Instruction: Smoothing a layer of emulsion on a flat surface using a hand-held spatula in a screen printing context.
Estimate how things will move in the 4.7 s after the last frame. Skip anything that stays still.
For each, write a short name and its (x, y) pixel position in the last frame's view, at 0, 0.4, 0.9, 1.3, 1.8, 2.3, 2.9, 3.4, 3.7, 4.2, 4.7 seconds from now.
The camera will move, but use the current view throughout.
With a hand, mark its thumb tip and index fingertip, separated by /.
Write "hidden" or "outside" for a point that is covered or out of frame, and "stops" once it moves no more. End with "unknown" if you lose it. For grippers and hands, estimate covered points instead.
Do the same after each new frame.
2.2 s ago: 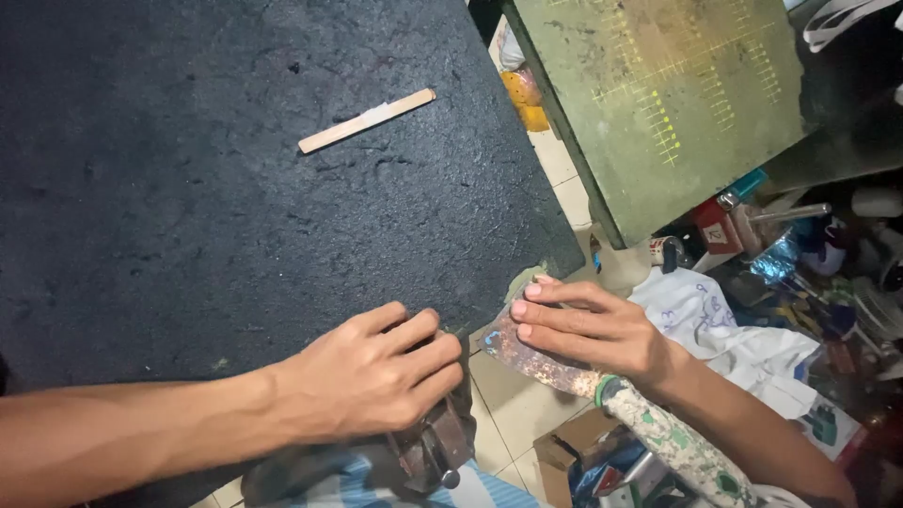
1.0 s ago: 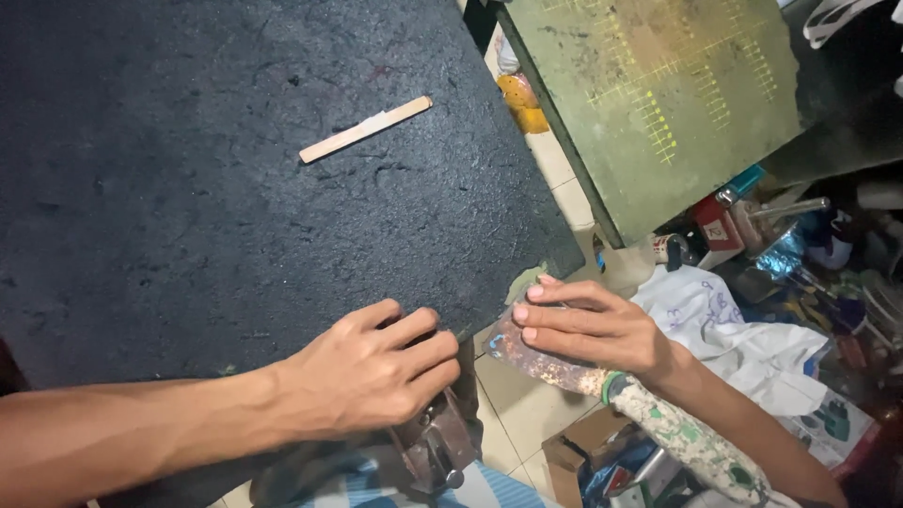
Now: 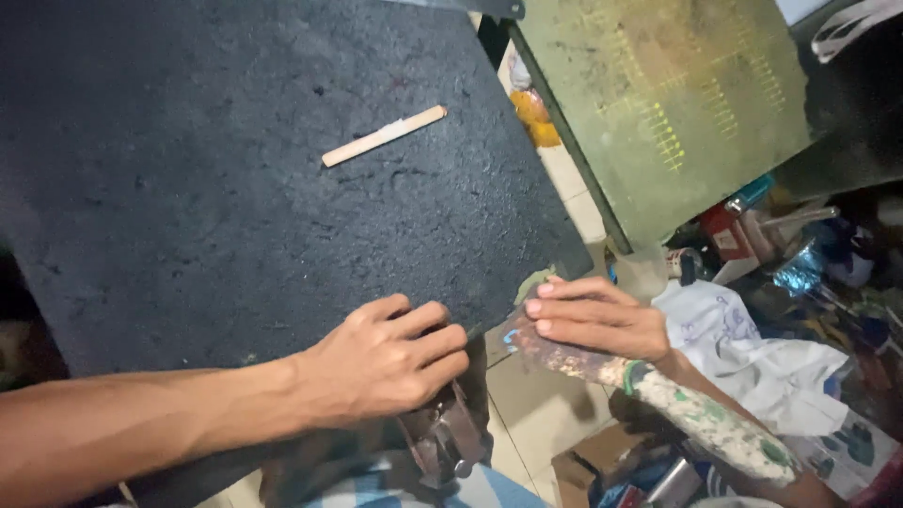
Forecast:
rusty putty knife with paint-crusted handle: (645, 384) (632, 388) (616, 393) (637, 391) (625, 391) (659, 413) (685, 341) (668, 341) (662, 349) (663, 357) (662, 357)
left hand: (458, 347)/(435, 365) (458, 348)/(436, 364) (467, 353)/(437, 372) (456, 345)/(434, 364) (467, 351)/(439, 365) (457, 347)/(435, 363) (456, 375)/(439, 372) (450, 378)/(440, 369) stops
right hand: (594, 362)/(537, 326) (538, 339)/(533, 319) (533, 333)/(524, 316) (540, 336)/(534, 319) (540, 336)/(529, 317) (608, 433)/(550, 328) (579, 318)/(589, 289) (573, 314)/(571, 301) (565, 323)/(563, 309) (568, 323)/(565, 316) (571, 326)/(568, 315)

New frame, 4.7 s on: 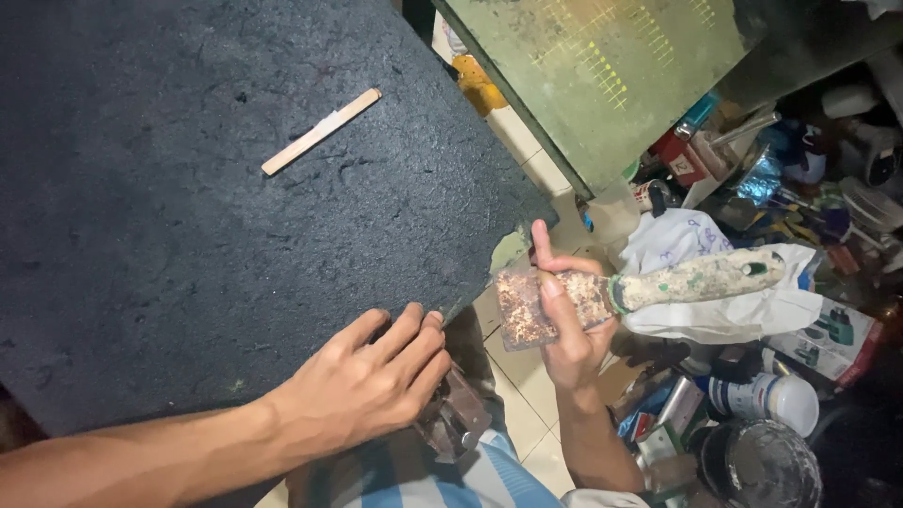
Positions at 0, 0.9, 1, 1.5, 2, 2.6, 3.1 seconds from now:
left hand: (438, 357)/(424, 355) (437, 359)/(427, 356) (436, 359)/(427, 355) (443, 362)/(429, 353) (427, 382)/(444, 353) (399, 387)/(413, 348) (427, 371)/(417, 343)
right hand: (545, 282)/(540, 272) (554, 280)/(552, 279) (547, 279)/(543, 275) (543, 285)/(542, 271) (555, 285)/(549, 269) (560, 280)/(552, 269) (567, 276)/(564, 259)

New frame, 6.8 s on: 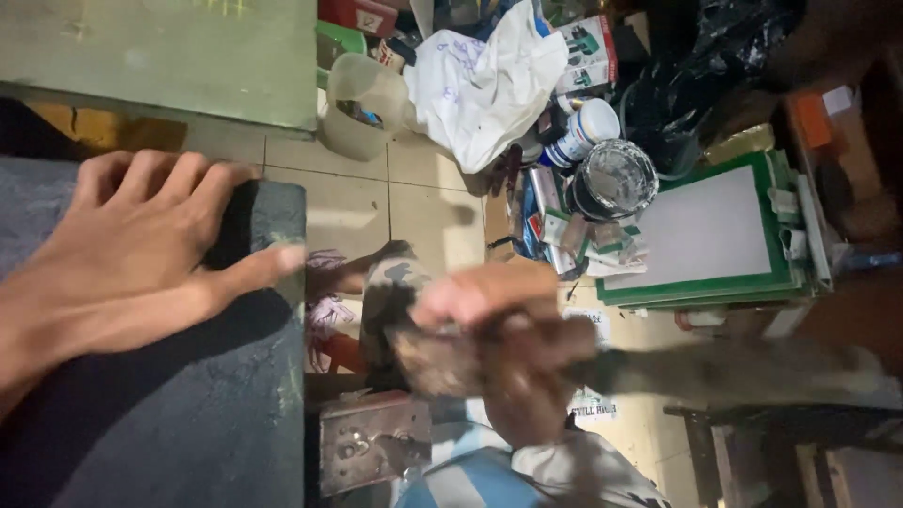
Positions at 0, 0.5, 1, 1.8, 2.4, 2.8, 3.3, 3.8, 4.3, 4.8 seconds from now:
rusty putty knife with paint-crusted handle: (621, 370) (460, 273) (446, 282) (492, 311) (423, 323) (401, 306) (390, 302) (383, 320) (381, 319) (388, 181)
left hand: (292, 269)/(254, 172) (301, 287)/(253, 186) (262, 317)/(271, 171) (226, 327)/(262, 273) (284, 339)/(254, 338) (315, 334)/(307, 294) (347, 327)/(341, 301) (363, 334)/(323, 328) (340, 332)/(318, 334) (245, 244)/(229, 257)
right hand: (524, 349)/(517, 363) (382, 287)/(355, 285) (381, 302)/(355, 298) (421, 295)/(390, 225) (352, 285)/(298, 283) (342, 274)/(284, 263) (320, 277)/(271, 259) (314, 290)/(270, 267) (318, 284)/(269, 264) (298, 255)/(323, 272)

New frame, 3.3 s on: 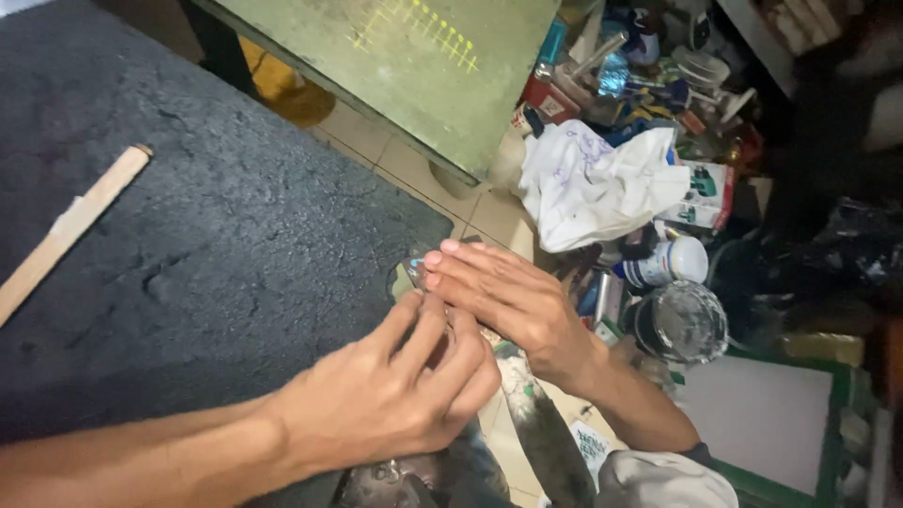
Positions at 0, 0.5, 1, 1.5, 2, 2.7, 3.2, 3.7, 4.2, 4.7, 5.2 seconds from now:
rusty putty knife with paint-crusted handle: (515, 370) (501, 381) (501, 380) (553, 264) (455, 238) (447, 234) (444, 226) (439, 222) (682, 330) (611, 316) (593, 317)
steel ruler: (21, 6) (21, 6) (21, 6) (21, 6) (21, 6) outside outside hidden hidden hidden hidden
left hand: (474, 374)/(473, 347) (482, 386)/(446, 361) (473, 377)/(443, 365) (439, 270)/(417, 272) (338, 269)/(334, 278) outside/(101, 18) outside (288, 112)/(269, 142) (411, 282)/(439, 208) (387, 298)/(398, 302) (375, 282)/(391, 293)
right hand: (468, 319)/(430, 282) (453, 325)/(427, 288) (462, 323)/(430, 287) (446, 287)/(458, 310) (370, 294)/(410, 317) (362, 282)/(385, 255) (363, 279)/(432, 298) (367, 283)/(388, 240) (555, 305)/(575, 295) (513, 304)/(525, 274) (501, 313)/(502, 286)

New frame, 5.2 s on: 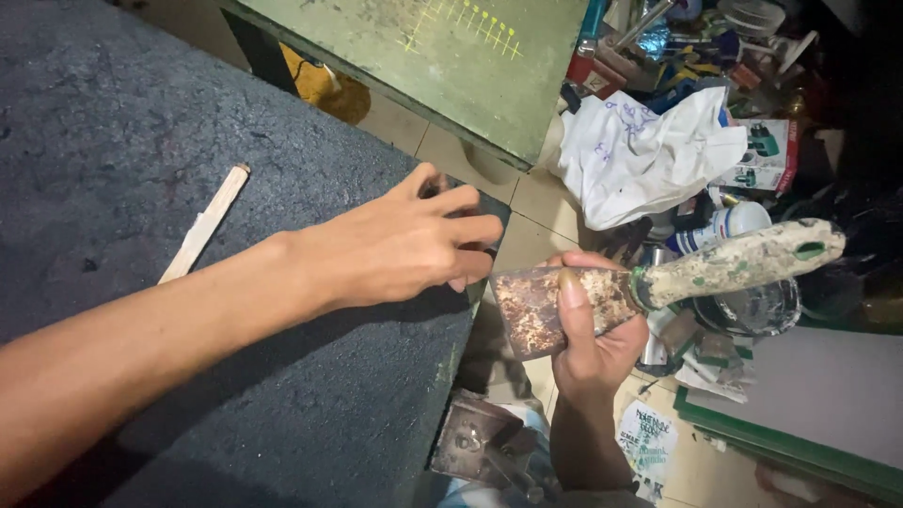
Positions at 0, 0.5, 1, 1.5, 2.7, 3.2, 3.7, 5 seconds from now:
rusty putty knife with paint-crusted handle: (659, 285) (684, 301) (605, 363) (586, 349) (581, 343) (589, 345) (594, 322) (631, 284)
left hand: (439, 267)/(455, 277) (461, 298)/(476, 271) (479, 258)/(474, 186) (473, 238)/(469, 197) (476, 284)/(482, 185) (485, 297)/(487, 182) (491, 291)/(481, 194) (492, 336)/(461, 283)
right hand: (566, 287)/(564, 262) (602, 286)/(602, 259) (559, 334)/(530, 284) (549, 320)/(501, 288) (519, 288)/(504, 275) (523, 293)/(504, 280) (537, 285)/(509, 267) (563, 270)/(530, 247)

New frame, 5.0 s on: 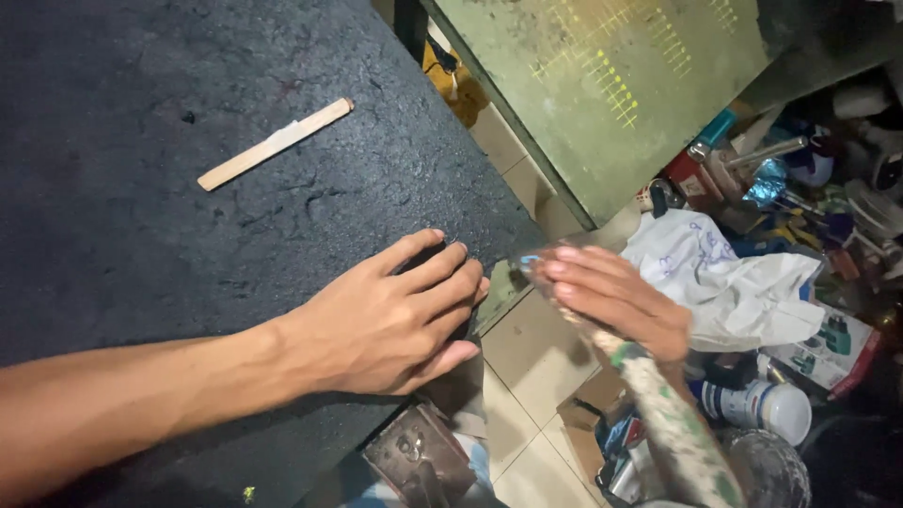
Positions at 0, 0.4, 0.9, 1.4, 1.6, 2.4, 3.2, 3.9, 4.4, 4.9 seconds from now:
rusty putty knife with paint-crusted handle: (636, 370) (625, 355) (629, 322) (631, 326) (628, 334) (627, 338) (632, 334) (624, 327) (624, 344) (623, 332)
left hand: (479, 350)/(475, 289) (476, 347)/(471, 291) (479, 341)/(468, 296) (477, 335)/(463, 295) (473, 335)/(464, 293) (463, 338)/(472, 285) (464, 338)/(472, 285) (465, 337)/(468, 283) (465, 338)/(469, 287) (470, 344)/(466, 289)
right hand: (576, 325)/(555, 287) (565, 315)/(538, 292) (550, 297)/(532, 275) (555, 302)/(533, 288) (544, 306)/(526, 292) (554, 308)/(529, 292) (565, 303)/(536, 288) (564, 301)/(529, 284) (554, 312)/(529, 297) (552, 308)/(524, 288)

